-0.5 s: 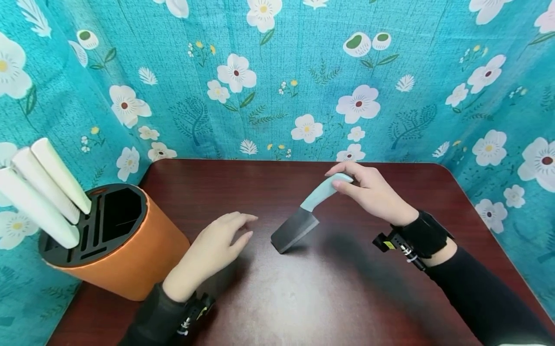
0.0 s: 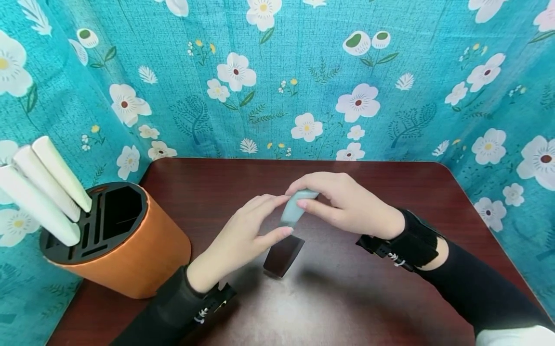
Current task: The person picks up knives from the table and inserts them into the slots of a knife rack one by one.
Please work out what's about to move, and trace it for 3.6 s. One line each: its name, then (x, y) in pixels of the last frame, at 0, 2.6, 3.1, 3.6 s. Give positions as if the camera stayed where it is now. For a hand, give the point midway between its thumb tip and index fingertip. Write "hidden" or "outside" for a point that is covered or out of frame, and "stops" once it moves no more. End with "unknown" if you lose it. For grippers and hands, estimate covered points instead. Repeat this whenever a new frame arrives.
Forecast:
right hand: (287, 200) (337, 242) (339, 244) unknown

